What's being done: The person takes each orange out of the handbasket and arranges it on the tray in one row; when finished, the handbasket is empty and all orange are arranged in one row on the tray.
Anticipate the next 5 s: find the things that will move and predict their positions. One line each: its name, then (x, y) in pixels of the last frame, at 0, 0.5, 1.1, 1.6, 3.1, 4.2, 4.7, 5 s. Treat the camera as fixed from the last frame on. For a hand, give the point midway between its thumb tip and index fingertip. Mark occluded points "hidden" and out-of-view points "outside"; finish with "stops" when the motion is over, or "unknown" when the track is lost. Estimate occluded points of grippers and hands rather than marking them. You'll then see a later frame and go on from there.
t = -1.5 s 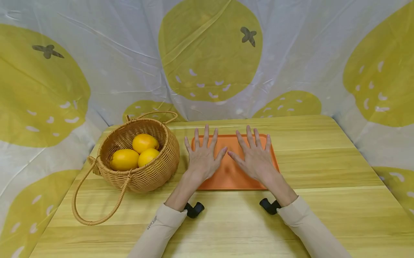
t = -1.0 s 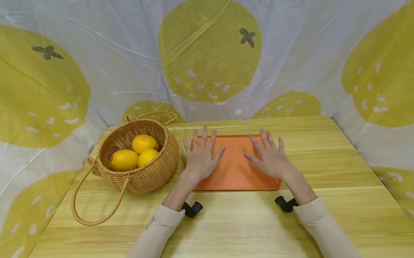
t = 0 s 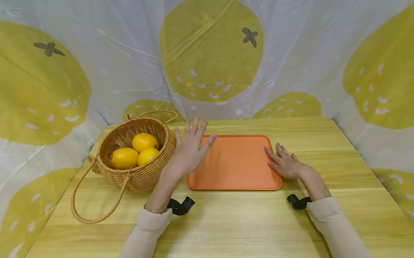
orange: (145, 142) (145, 142) (145, 142) (145, 142) (148, 144) (146, 140) (142, 127) (152, 120)
left hand: (207, 128) (172, 118) (143, 120) (145, 129) (148, 141) (147, 136) (135, 123) (147, 115)

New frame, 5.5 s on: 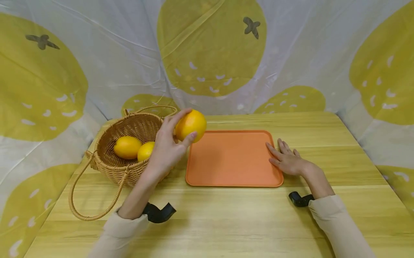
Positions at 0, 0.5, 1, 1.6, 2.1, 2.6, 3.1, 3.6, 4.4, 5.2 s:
orange: (191, 126) (204, 131) (201, 134) (202, 135) (203, 136) (201, 135) (201, 135) (201, 135) (210, 134) (208, 136)
left hand: (190, 122) (202, 126) (198, 128) (199, 130) (199, 130) (197, 129) (197, 129) (197, 129) (202, 131) (202, 132)

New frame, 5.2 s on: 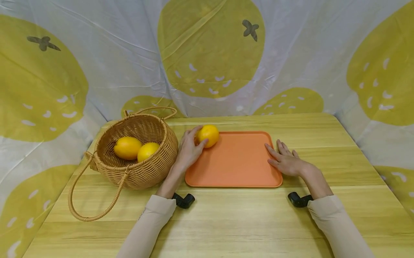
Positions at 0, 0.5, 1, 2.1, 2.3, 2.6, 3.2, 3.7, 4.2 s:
orange: (208, 136) (208, 136) (207, 137) (219, 139) stops
left hand: (202, 133) (203, 133) (202, 134) (202, 132) (193, 131) (155, 128) (123, 121) (131, 131) (136, 134)

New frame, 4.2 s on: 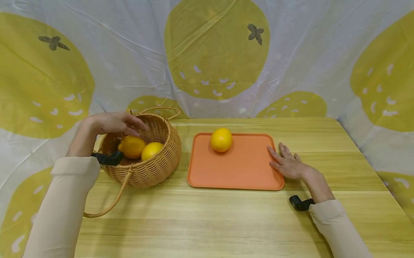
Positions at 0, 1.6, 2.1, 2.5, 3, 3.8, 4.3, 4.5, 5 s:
orange: (132, 147) (146, 141) (151, 142) (153, 142) (153, 142) (152, 142) (149, 136) (148, 131) (153, 105)
left hand: (140, 133) (142, 135) (148, 135) (149, 135) (150, 138) (152, 139) (150, 134) (147, 129) (146, 109)

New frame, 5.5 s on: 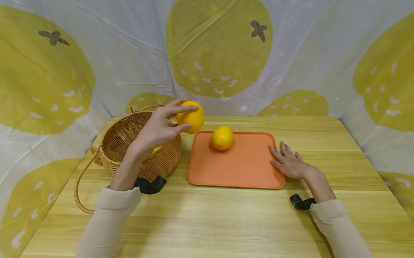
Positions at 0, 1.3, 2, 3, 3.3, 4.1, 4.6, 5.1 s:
orange: (190, 117) (205, 136) stops
left hand: (189, 118) (204, 132) (204, 128) (203, 127) (203, 127) (203, 126) (201, 122) (173, 122)

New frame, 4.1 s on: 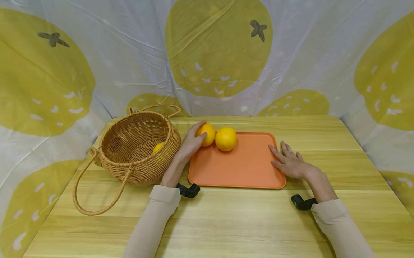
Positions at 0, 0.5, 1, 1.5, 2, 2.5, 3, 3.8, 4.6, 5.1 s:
orange: (158, 147) (158, 147) (158, 147) (158, 147) (158, 147) (158, 147) (155, 150) (150, 153) (148, 153) (150, 147)
left hand: (203, 126) (201, 123) (172, 123) (138, 112) (149, 130) (156, 142) (152, 142) (150, 147) (151, 150) (151, 143)

